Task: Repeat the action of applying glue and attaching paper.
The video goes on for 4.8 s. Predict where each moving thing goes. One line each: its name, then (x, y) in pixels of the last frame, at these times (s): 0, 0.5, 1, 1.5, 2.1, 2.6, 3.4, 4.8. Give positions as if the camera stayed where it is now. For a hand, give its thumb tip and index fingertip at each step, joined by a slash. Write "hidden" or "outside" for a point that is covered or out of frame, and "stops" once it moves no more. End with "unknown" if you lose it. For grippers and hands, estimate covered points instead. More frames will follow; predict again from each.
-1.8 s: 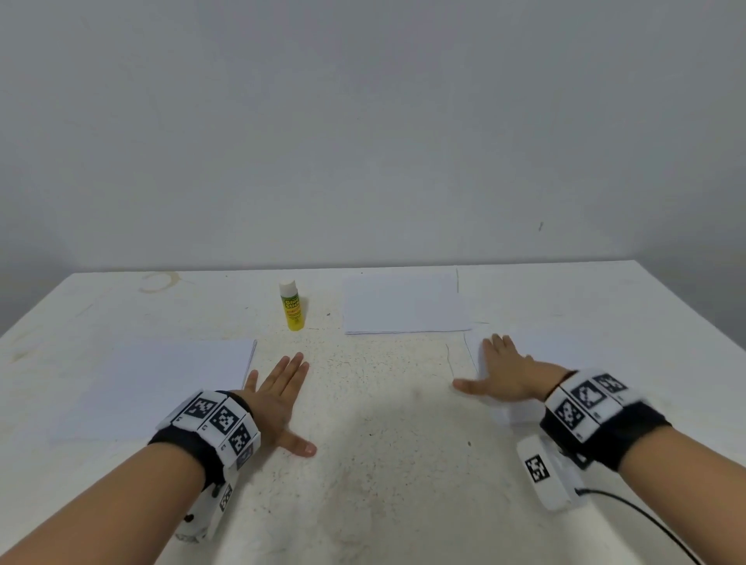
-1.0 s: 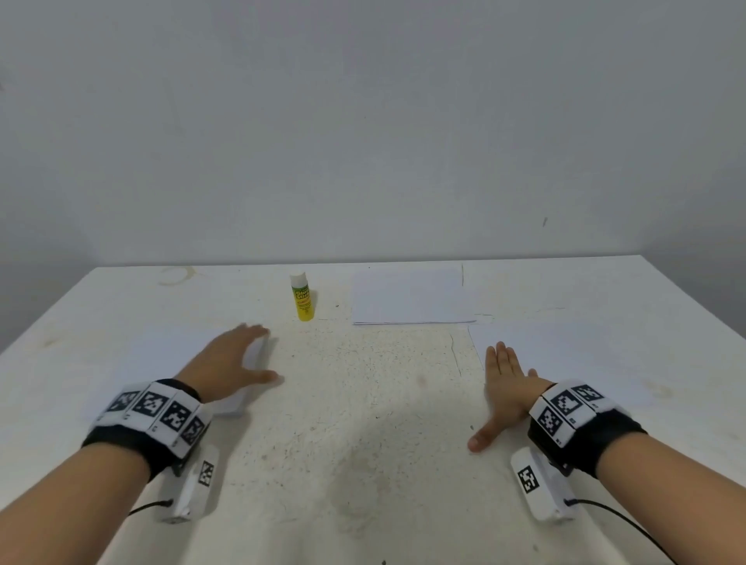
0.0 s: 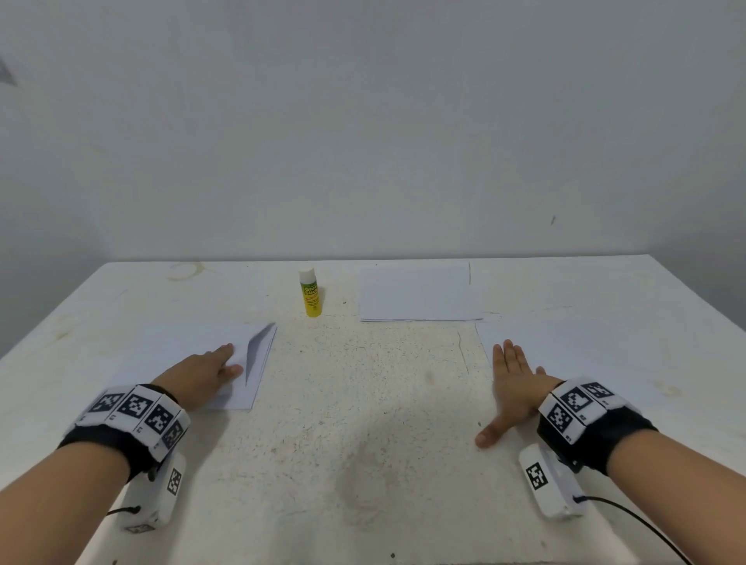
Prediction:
white paper sheet: (182, 365) (181, 365) (182, 364) (183, 367) (183, 366) (190, 363) (191, 361) (350, 360)
left hand: (231, 362)/(223, 352) (236, 369)/(225, 342) (231, 370)/(239, 352) (235, 388)/(238, 364) (238, 383)/(251, 372) (235, 395)/(224, 392) (253, 341)/(251, 344) (377, 404)/(379, 357)
right hand: (471, 445)/(502, 345) (471, 444)/(502, 345) (471, 443)/(503, 345) (469, 444)/(501, 345) (471, 444)/(499, 345) (471, 444)/(503, 345) (471, 446)/(502, 344) (309, 294)/(317, 277)

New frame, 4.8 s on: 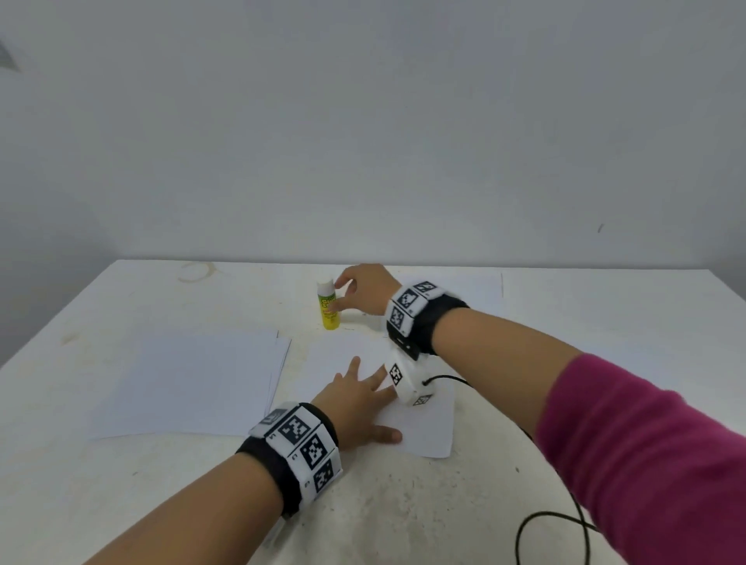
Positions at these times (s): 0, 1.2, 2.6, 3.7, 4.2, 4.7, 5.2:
yellow glue stick: (328, 304) (422, 324) (395, 330) (482, 376) (440, 339) (478, 403) (496, 356)
white paper sheet: (373, 393) (394, 427) (413, 446) (415, 443) (393, 440) (393, 435) (403, 454)
left hand: (400, 436)/(402, 379) (422, 445)/(417, 373) (401, 444)/(379, 368) (394, 446)/(423, 399) (404, 452)/(411, 381) (402, 453)/(422, 387) (398, 441)/(412, 390)
right hand: (327, 307)/(336, 287) (413, 337)/(417, 319) (387, 329)/(394, 315) (476, 377)/(473, 366) (432, 339)/(438, 329) (469, 407)/(473, 395) (491, 343)/(496, 342)

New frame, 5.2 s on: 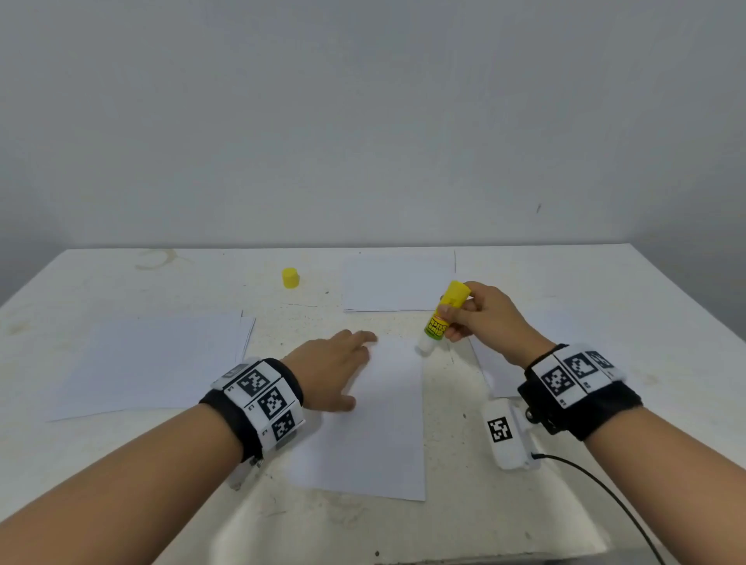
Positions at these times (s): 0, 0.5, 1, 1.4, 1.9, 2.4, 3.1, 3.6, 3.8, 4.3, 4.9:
yellow glue stick: (443, 317) (371, 309) (393, 332) (450, 368) (436, 275) (299, 274) (291, 280) stops
white paper sheet: (364, 411) (382, 405) (385, 402) (381, 401) (387, 375) (385, 368) stops
white paper sheet: (559, 340) (559, 340) (559, 340) (559, 340) (559, 340) (559, 340) (559, 340) (559, 340) (547, 352) (509, 270) (388, 353)
left hand: (359, 399)/(372, 355) (349, 399)/(361, 352) (337, 389)/(351, 347) (331, 392)/(349, 335) (318, 401)/(328, 346) (328, 405)/(320, 344) (326, 405)/(320, 342) (330, 410)/(319, 343) (327, 408)/(319, 341) (340, 415)/(321, 341) (341, 406)/(322, 341)
right hand: (439, 306)/(444, 306) (362, 307)/(370, 297) (387, 340)/(390, 328) (442, 378)/(444, 364) (434, 260)/(427, 268) (296, 287)/(303, 263) (305, 304)/(317, 275) (486, 387)/(521, 330) (491, 380)/(518, 329) (527, 296)/(527, 293) (339, 357)/(367, 346)

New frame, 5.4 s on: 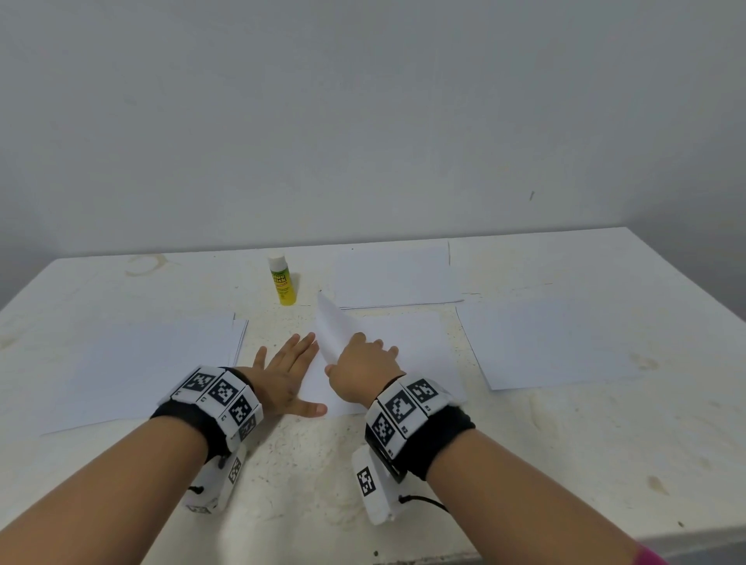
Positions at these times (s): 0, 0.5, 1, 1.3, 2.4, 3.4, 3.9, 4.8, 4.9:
white paper sheet: (381, 352) (383, 353) (385, 358) (384, 360) (380, 364) (380, 363) (381, 364) (371, 400) (378, 398)
left hand: (335, 408)/(317, 342) (335, 408)/(317, 343) (322, 423)/(298, 326) (319, 424)/(295, 335) (313, 421)/(292, 336) (320, 411)/(309, 327) (320, 412)/(308, 326) (339, 399)/(338, 358) (337, 410)/(328, 332)
right hand: (333, 364)/(365, 343) (328, 371)/(361, 331) (321, 373)/(350, 355) (315, 382)/(349, 355) (327, 397)/(346, 352) (321, 399)/(315, 326) (419, 383)/(425, 312) (357, 401)/(359, 354) (356, 399)/(348, 351)

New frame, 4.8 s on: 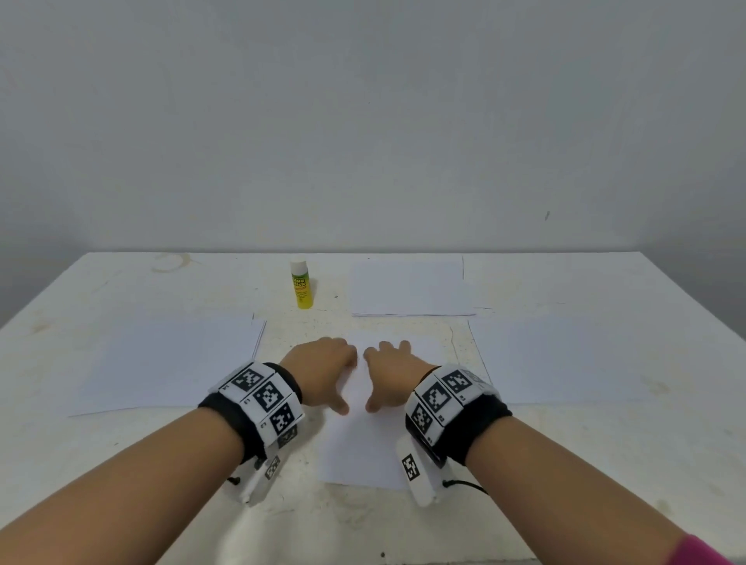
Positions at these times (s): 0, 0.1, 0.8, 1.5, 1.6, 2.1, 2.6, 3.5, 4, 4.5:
white paper sheet: (382, 405) (389, 403) (394, 402) (407, 381) (406, 381) (405, 383) (401, 386) (378, 404) (384, 412) (389, 377)
left hand: (351, 402)/(352, 362) (349, 413)/(343, 337) (346, 422)/(343, 340) (339, 408)/(329, 339) (338, 407)/(328, 338) (341, 408)/(329, 338) (356, 361)/(333, 340) (344, 428)/(336, 335) (363, 374)/(319, 360) (334, 407)/(328, 338)
right hand: (368, 405)/(372, 360) (368, 404)/(361, 356) (393, 382)/(402, 337) (364, 378)/(360, 356) (357, 384)/(348, 350) (417, 368)/(421, 335) (430, 365)/(431, 347) (367, 382)/(352, 336) (394, 388)/(403, 344) (331, 396)/(342, 345)

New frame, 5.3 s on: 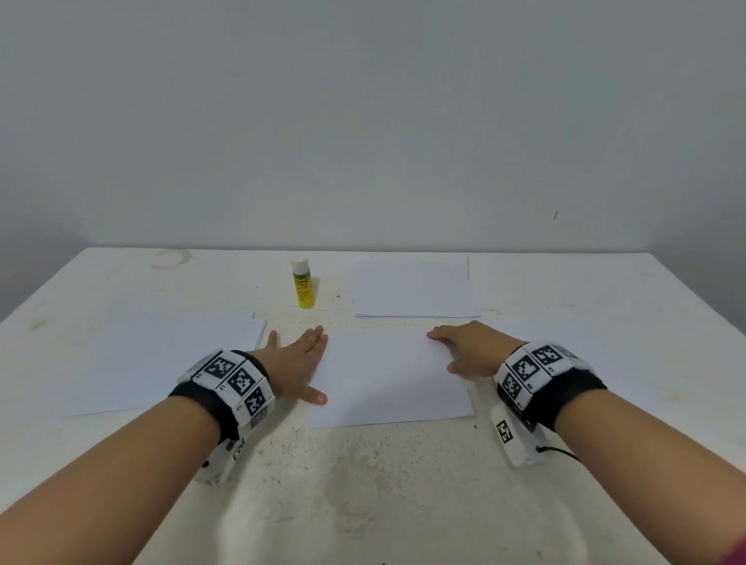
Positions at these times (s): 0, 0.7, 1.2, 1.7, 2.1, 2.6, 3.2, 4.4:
white paper sheet: (390, 375) (388, 375) (388, 375) (388, 375) (388, 375) (388, 375) (387, 375) (415, 281)
left hand: (328, 400)/(320, 335) (330, 420)/(322, 335) (330, 422)/(321, 335) (328, 423)/(320, 335) (324, 427)/(318, 335) (324, 427)/(310, 332) (325, 427)/(308, 332) (332, 422)/(309, 333)
right hand: (448, 364)/(429, 329) (374, 408)/(350, 365) (473, 447)/(444, 421) (433, 384)/(429, 323) (432, 406)/(436, 321) (426, 405)/(429, 306) (430, 390)/(423, 370) (463, 292)/(450, 280)

